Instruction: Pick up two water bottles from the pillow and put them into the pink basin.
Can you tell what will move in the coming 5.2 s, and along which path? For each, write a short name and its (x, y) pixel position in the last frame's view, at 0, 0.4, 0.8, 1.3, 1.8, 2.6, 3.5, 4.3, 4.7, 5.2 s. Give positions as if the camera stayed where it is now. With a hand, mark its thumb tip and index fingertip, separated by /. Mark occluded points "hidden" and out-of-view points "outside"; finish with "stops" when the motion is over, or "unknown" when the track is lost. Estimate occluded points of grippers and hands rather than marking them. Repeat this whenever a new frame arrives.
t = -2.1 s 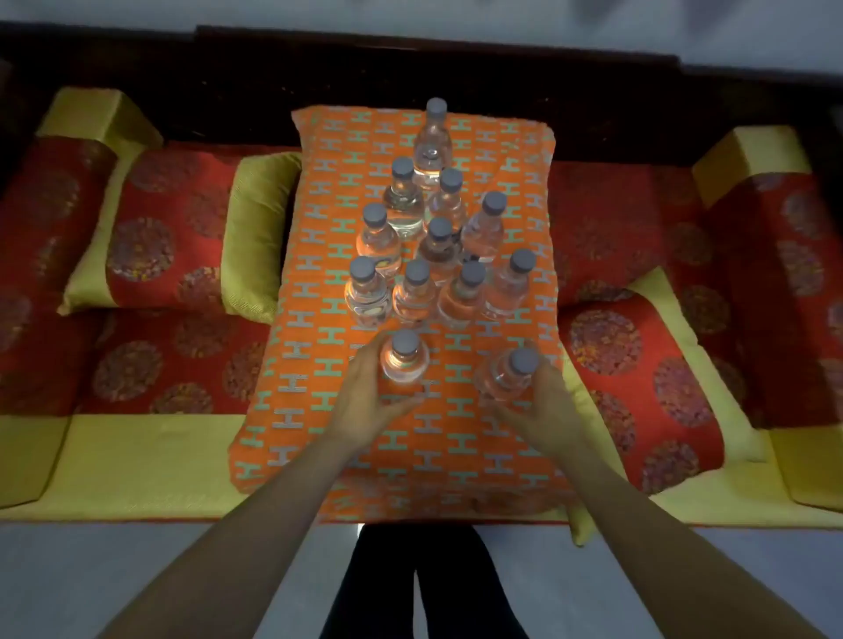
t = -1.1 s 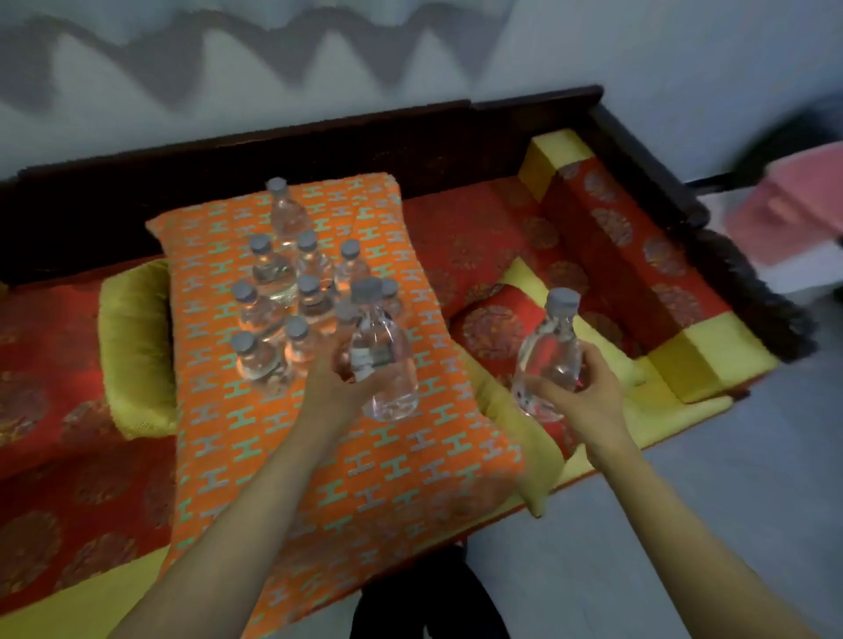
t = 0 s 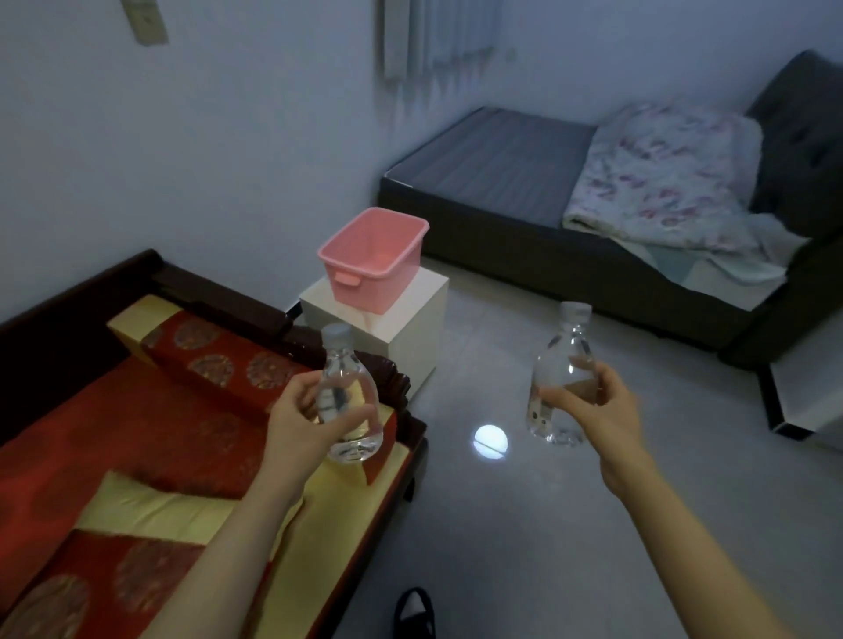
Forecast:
clear water bottle with grey cap: (348, 399) (404, 263) (421, 221) (403, 200) (370, 203) (364, 244) (373, 237) stops
clear water bottle with grey cap: (562, 379) (550, 259) (534, 210) (472, 177) (411, 182) (383, 237) stops
left hand: (372, 416)/(343, 377) (422, 273)/(393, 259) (439, 228)/(411, 217) (419, 202)/(392, 200) (384, 206)/(362, 203) (377, 246)/(355, 242) (382, 237)/(366, 233) (334, 146)/(317, 141) (319, 135)/(283, 108) (382, 326)/(346, 332)
right hand: (542, 392)/(564, 363) (534, 269)/(553, 251) (523, 217)/(532, 202) (469, 184)/(470, 173) (410, 191)/(409, 180) (381, 246)/(383, 237) (392, 244)/(389, 240) (364, 136)/(355, 128) (322, 122)/(302, 106) (295, 207)/(247, 177)

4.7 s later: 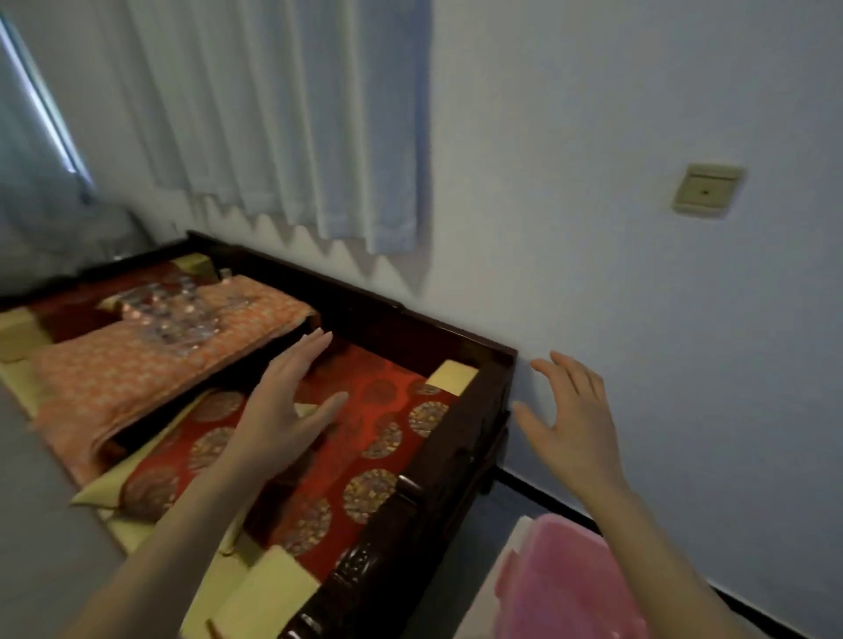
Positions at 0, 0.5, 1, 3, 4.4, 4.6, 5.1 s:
clear water bottle with grey cap: hidden hidden hidden (117, 308) (86, 271) (49, 296) (3, 398)
clear water bottle with grey cap: hidden hidden hidden (167, 334) (15, 323) outside outside
left hand: (347, 392)/(333, 329) outside outside (107, 320)/(132, 297) (70, 282)/(99, 265) (26, 307)/(66, 288) outside/(31, 384)
right hand: (514, 403)/(530, 362) (95, 386)/(120, 331) (39, 351)/(57, 313) (146, 343)/(175, 331) (22, 319)/(32, 323) outside outside

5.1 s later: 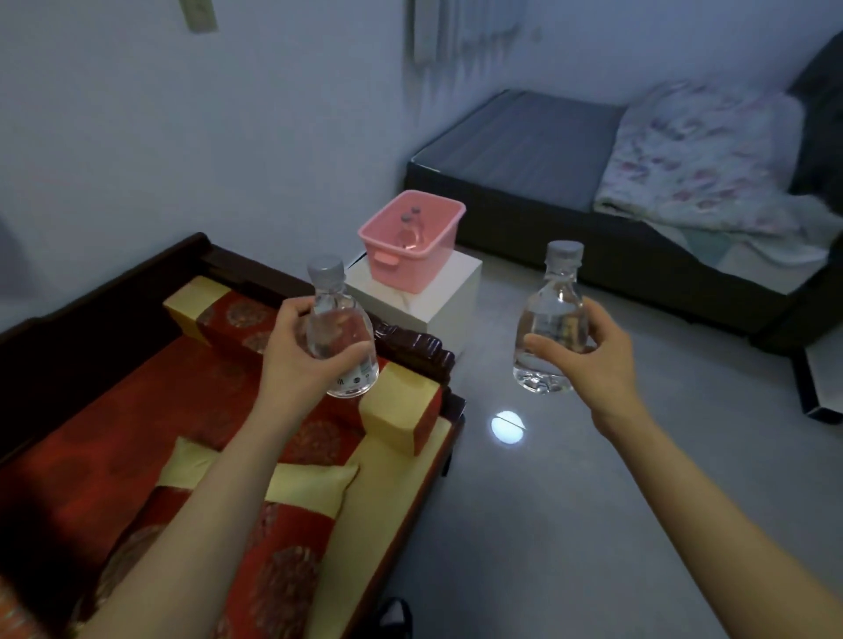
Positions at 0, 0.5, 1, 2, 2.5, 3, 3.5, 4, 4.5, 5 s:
clear water bottle with grey cap: (341, 333) (451, 224) (491, 147) (425, 156) (405, 219) (402, 238) (401, 224) (404, 222) (404, 220) (416, 175)
clear water bottle with grey cap: (552, 323) (581, 219) (575, 138) (460, 126) (430, 202) (424, 222) (425, 213) (429, 211) (430, 204) (442, 164)
left hand: (372, 352)/(331, 304) (459, 252)/(434, 220) (492, 172)/(462, 157) (434, 172)/(410, 165) (418, 227)/(399, 221) (411, 242)/(394, 240) (406, 228)/(398, 226) (403, 228)/(401, 226) (407, 227)/(401, 224) (374, 154)/(360, 151)
right hand: (526, 342)/(550, 298) (562, 235)/(581, 213) (561, 160)/(566, 148) (455, 157)/(451, 143) (426, 223)/(428, 213) (422, 239)/(421, 226) (430, 222)/(423, 221) (433, 221)/(429, 217) (431, 215)/(422, 213) (397, 130)/(391, 131)

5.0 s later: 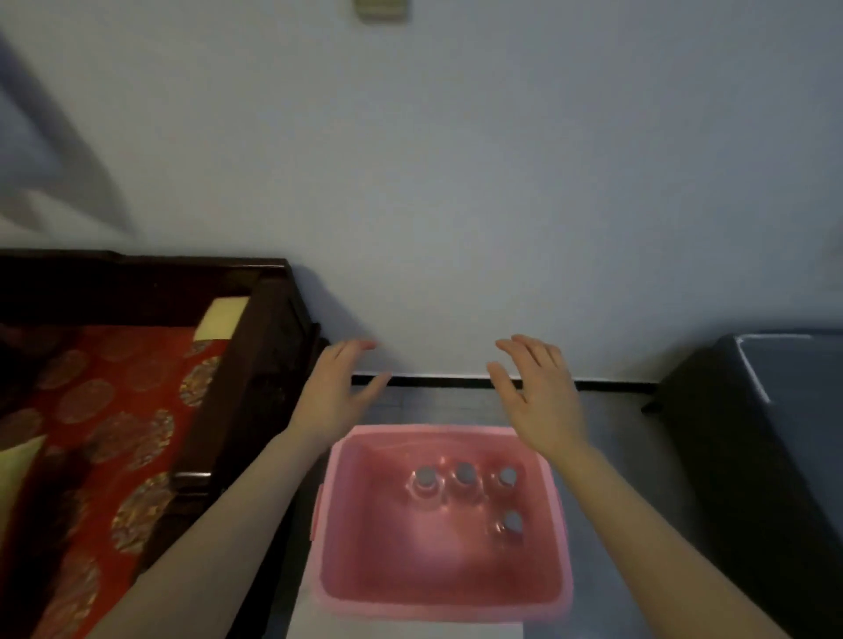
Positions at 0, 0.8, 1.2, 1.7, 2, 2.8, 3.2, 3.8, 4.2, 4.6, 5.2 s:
right hand: (496, 366)/(502, 348) outside unknown

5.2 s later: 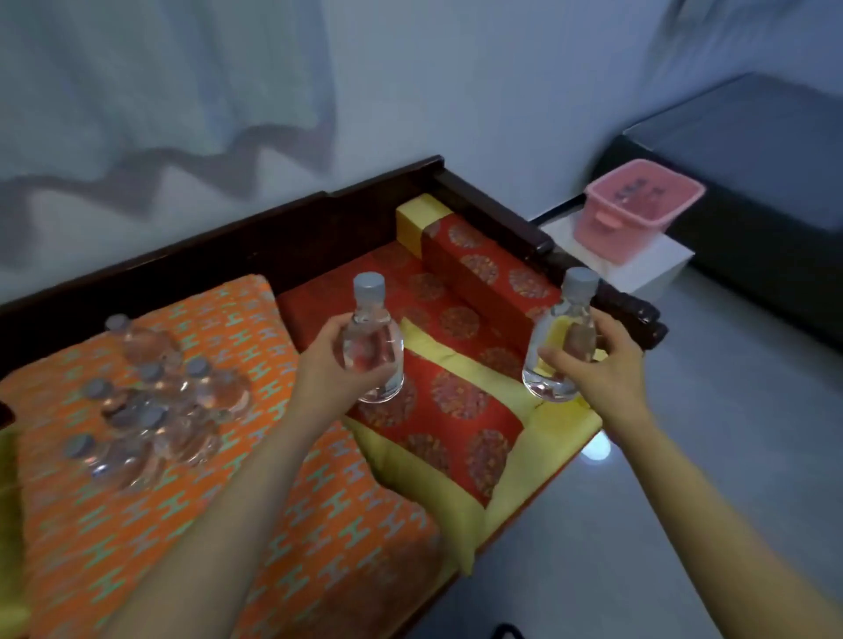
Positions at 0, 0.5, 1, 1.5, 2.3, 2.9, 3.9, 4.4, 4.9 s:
clear water bottle with grey cap: (373, 343) (606, 277) (704, 220) (779, 152) (708, 143) (657, 179) (604, 216) (617, 197) (618, 198)
clear water bottle with grey cap: (560, 340) (820, 307) outside outside (792, 128) (693, 163) (642, 213) (646, 203) (647, 203)
left hand: (398, 368)/(369, 321) (620, 303)/(599, 262) (711, 243)/(699, 208) (776, 178)/(775, 143) (713, 158)/(704, 138) (670, 186)/(646, 175) (615, 219)/(594, 214) (618, 200)/(616, 193) (620, 202)/(616, 196)
right hand: (538, 350)/(564, 310) (802, 313)/(833, 282) outside outside (789, 127)/(795, 113) (693, 159)/(690, 155) (647, 215)/(642, 204) (655, 199)/(651, 196) (657, 199)/(645, 195)

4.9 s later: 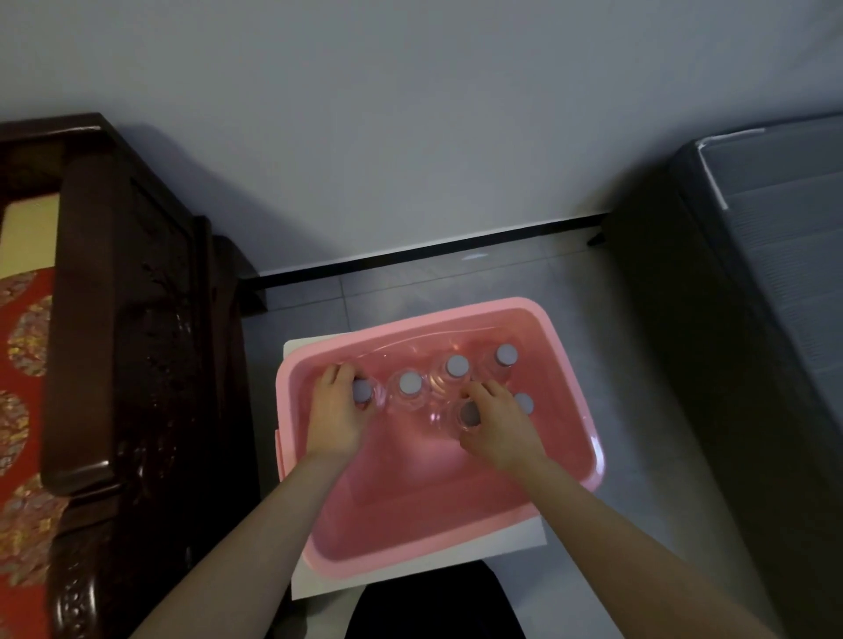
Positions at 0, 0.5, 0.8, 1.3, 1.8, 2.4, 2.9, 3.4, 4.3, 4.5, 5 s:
clear water bottle with grey cap: (366, 395) (358, 446) hidden hidden hidden hidden hidden hidden hidden hidden hidden
left hand: (376, 401)/(367, 387) (314, 387)/(269, 326) outside unknown
right hand: (469, 432)/(463, 399) (521, 356)/(525, 311) (453, 502)/(443, 363) unknown

